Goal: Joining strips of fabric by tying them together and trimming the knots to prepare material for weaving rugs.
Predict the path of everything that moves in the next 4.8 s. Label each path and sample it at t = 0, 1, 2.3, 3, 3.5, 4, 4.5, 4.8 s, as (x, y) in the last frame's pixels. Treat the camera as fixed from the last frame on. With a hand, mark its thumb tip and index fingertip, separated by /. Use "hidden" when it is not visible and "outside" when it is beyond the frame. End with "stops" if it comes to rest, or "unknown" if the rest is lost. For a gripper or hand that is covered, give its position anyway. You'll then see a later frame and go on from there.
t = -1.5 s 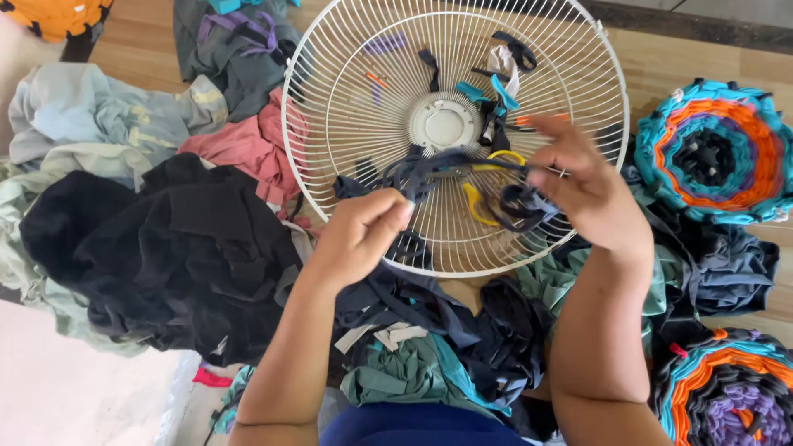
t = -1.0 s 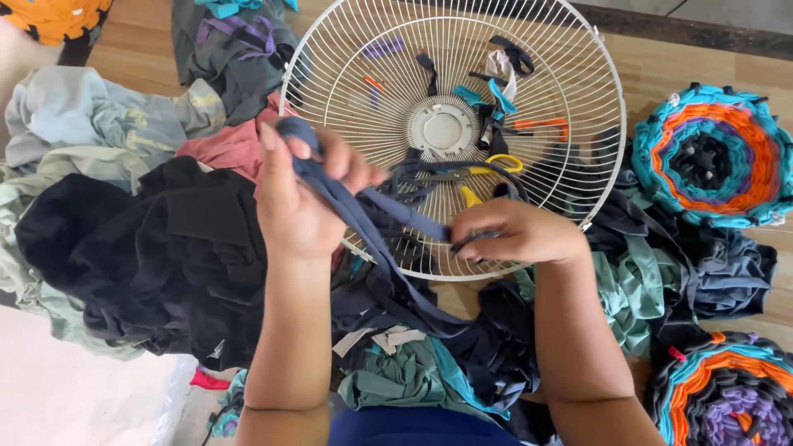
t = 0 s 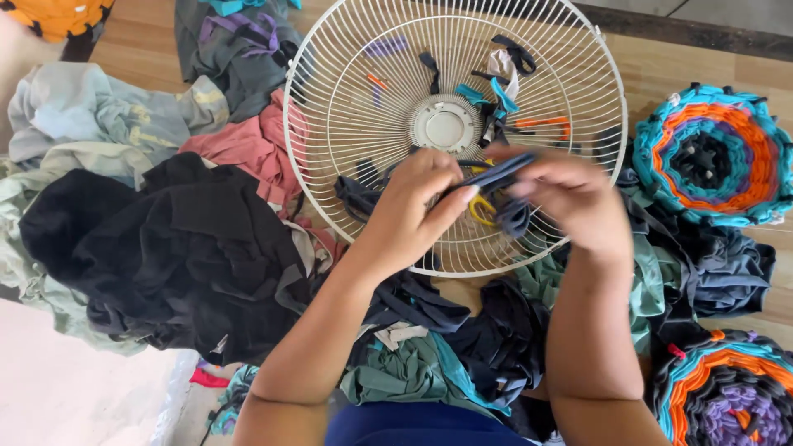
long navy fabric cord: (477, 181) (464, 188) (433, 176) (525, 184) (530, 181) (514, 177) (506, 185) (499, 190)
left hand: (472, 193)/(457, 193) (471, 205)/(462, 202) (241, 156)/(258, 162) (519, 193)/(521, 145) (525, 202)/(521, 177) (501, 186)/(501, 170) (495, 188)/(493, 178) (488, 188)/(492, 171)
right hand: (519, 191)/(515, 178) (462, 256)/(454, 242) (686, 138)/(652, 155) (545, 186)/(542, 169) (546, 189)/(547, 179) (529, 184)/(531, 169) (509, 189)/(521, 177) (491, 208)/(510, 195)

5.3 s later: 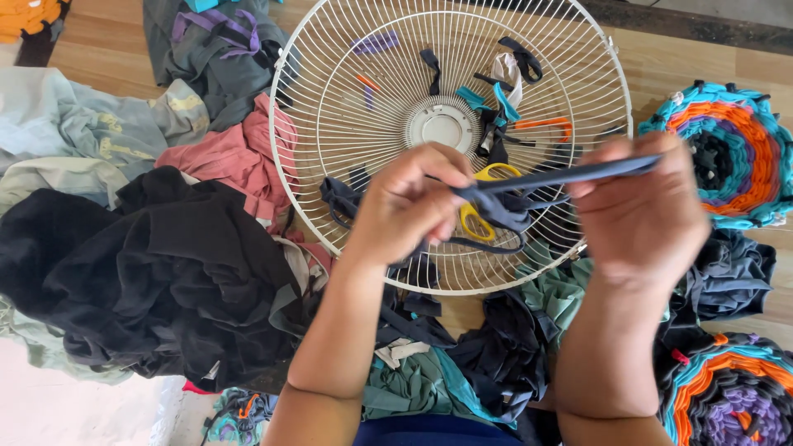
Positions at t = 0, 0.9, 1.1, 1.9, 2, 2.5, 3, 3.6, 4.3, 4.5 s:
long navy fabric cord: (489, 190) (455, 157) (449, 182) (481, 222) (482, 220) (457, 180) (471, 213) (458, 227) (473, 202) (482, 210)
left hand: (458, 195)/(460, 189) (373, 166)/(367, 152) (411, 184)/(410, 170) (463, 221)/(468, 207) (469, 222)/(474, 205) (412, 186)/(412, 182) (453, 212)/(452, 201) (465, 211)/(460, 199) (451, 210)/(450, 203) (464, 218)/(464, 208)
right hand: (675, 154)/(649, 147) outside/(765, 168) (621, 159)/(651, 120) (495, 231)/(502, 204) (497, 231)/(495, 211) (752, 155)/(727, 153) (487, 238)/(478, 221) (486, 223)/(488, 182) (599, 180)/(585, 183) (513, 215)/(507, 177)

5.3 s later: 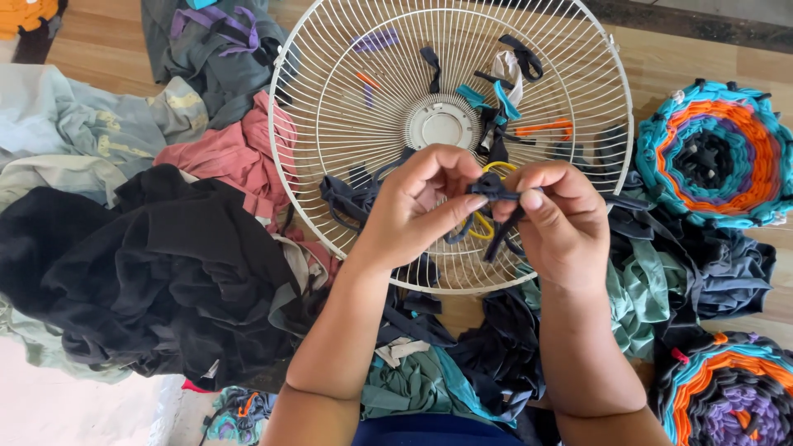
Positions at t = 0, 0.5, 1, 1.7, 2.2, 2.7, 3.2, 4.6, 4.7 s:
long navy fabric cord: (492, 188) (501, 184) (504, 194) (486, 195) (483, 197) (464, 192) (402, 150) (439, 135) (422, 200)
left hand: (479, 205)/(471, 179) (486, 193)/(482, 188) (488, 198)/(478, 191) (460, 187)/(455, 179) (454, 187)/(446, 173) (407, 190)/(346, 196) (252, 128)/(273, 123) (284, 115)/(307, 114) (270, 122)/(294, 126)
right hand: (529, 195)/(525, 188) (507, 197)/(521, 179) (527, 193)/(526, 182) (537, 201)/(544, 190) (520, 200)/(517, 196) (614, 216)/(602, 217) (526, 174)/(527, 170) (613, 179)/(610, 161) (629, 167)/(627, 153)

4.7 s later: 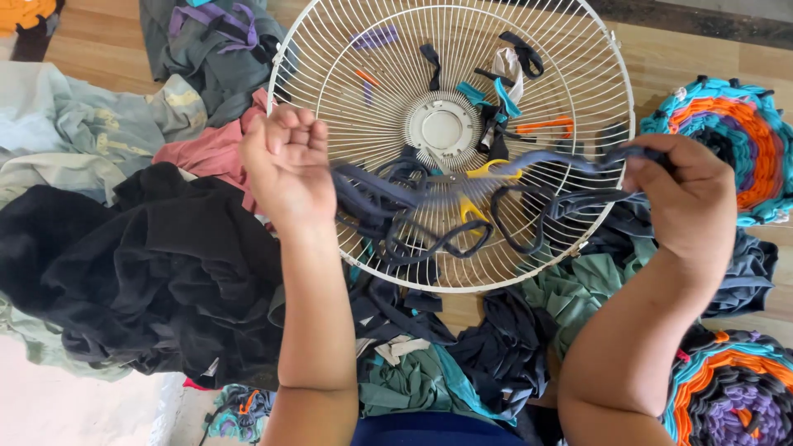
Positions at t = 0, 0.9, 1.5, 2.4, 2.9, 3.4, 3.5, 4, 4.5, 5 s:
long navy fabric cord: (421, 198) (416, 239) (412, 212) (382, 197) stops
wider navy fabric strip: hidden (503, 335) (497, 331) (537, 255) (536, 269) (504, 236) (506, 218) (495, 210) (509, 211) (533, 225)
left hand: (267, 122)/(291, 125) (327, 151)/(340, 142) (403, 206)/(404, 171) (449, 277)/(449, 277) (420, 353)/(432, 344) (526, 253)/(517, 210) (495, 232)/(494, 214) (468, 227)/(466, 213) (487, 234)/(477, 221) (541, 241)/(555, 242)
right hand: (629, 163)/(626, 149) (591, 141)/(584, 126) (503, 304)/(499, 288) (624, 178)/(618, 172) (659, 148)/(646, 159) (538, 233)/(526, 213) (548, 222)/(532, 193) (573, 196)/(573, 186) (532, 208)/(533, 174) (666, 149)/(680, 92)

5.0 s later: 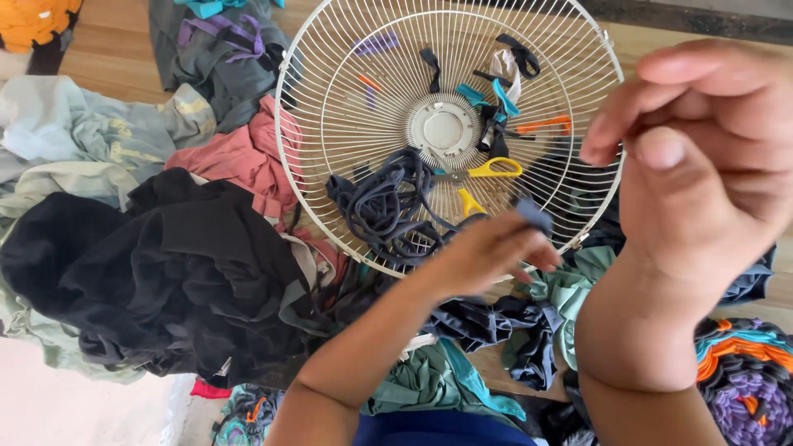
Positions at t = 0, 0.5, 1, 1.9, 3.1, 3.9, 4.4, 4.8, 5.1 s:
wider navy fabric strip: (527, 221) (528, 255) (529, 287) (548, 247) (540, 194) (465, 224) (444, 143) (473, 200) (513, 190)
round woven rug with purple center: (746, 394) (746, 394) (746, 394) (593, 355) (562, 331) stops
teal and orange woven rug with black center: (693, 146) (693, 146) (693, 146) (693, 146) (693, 146) (706, 129) (522, 212) (303, 310) (325, 326)
left hand: (536, 237)/(550, 238) (555, 251)/(561, 254) (548, 265)/(558, 267) (548, 273)/(541, 280) (522, 240)/(500, 228) (512, 175)/(497, 179) (463, 107)/(457, 121) (514, 163)/(502, 175) (540, 168)/(529, 169)
right hand: (643, 136)/(654, 82) (366, 325)/(350, 291) (542, 271)/(539, 260) (587, 312)/(562, 275) (537, 187)/(526, 186) (709, 148)/(727, 138) unknown

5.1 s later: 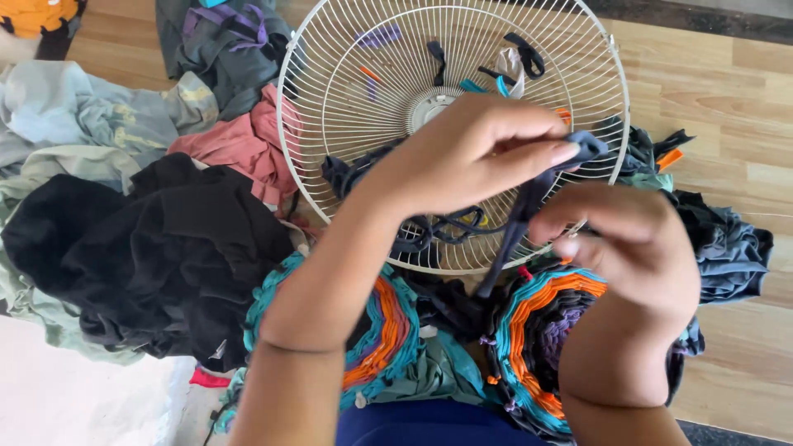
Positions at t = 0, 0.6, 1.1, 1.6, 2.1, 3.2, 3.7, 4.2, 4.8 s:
wider navy fabric strip: (530, 198) (538, 188) (502, 207) (510, 197) (514, 189) (528, 180) (521, 176) (528, 176) (527, 177)
left hand: (560, 176)/(548, 176) (514, 223)/(499, 219) (509, 180)/(494, 173) (503, 169)/(507, 151) (498, 181)/(519, 159) (525, 181)/(524, 168) (524, 180)/(529, 165) (526, 181)/(525, 171) (528, 188)/(527, 168)
right hand: (547, 271)/(534, 240) (565, 164)/(568, 148) (522, 195)/(530, 182) (536, 172)/(546, 163) (543, 161)/(558, 155) (543, 165)/(547, 158) (558, 162)/(553, 164) (545, 173)/(547, 168) (554, 163)/(544, 165)

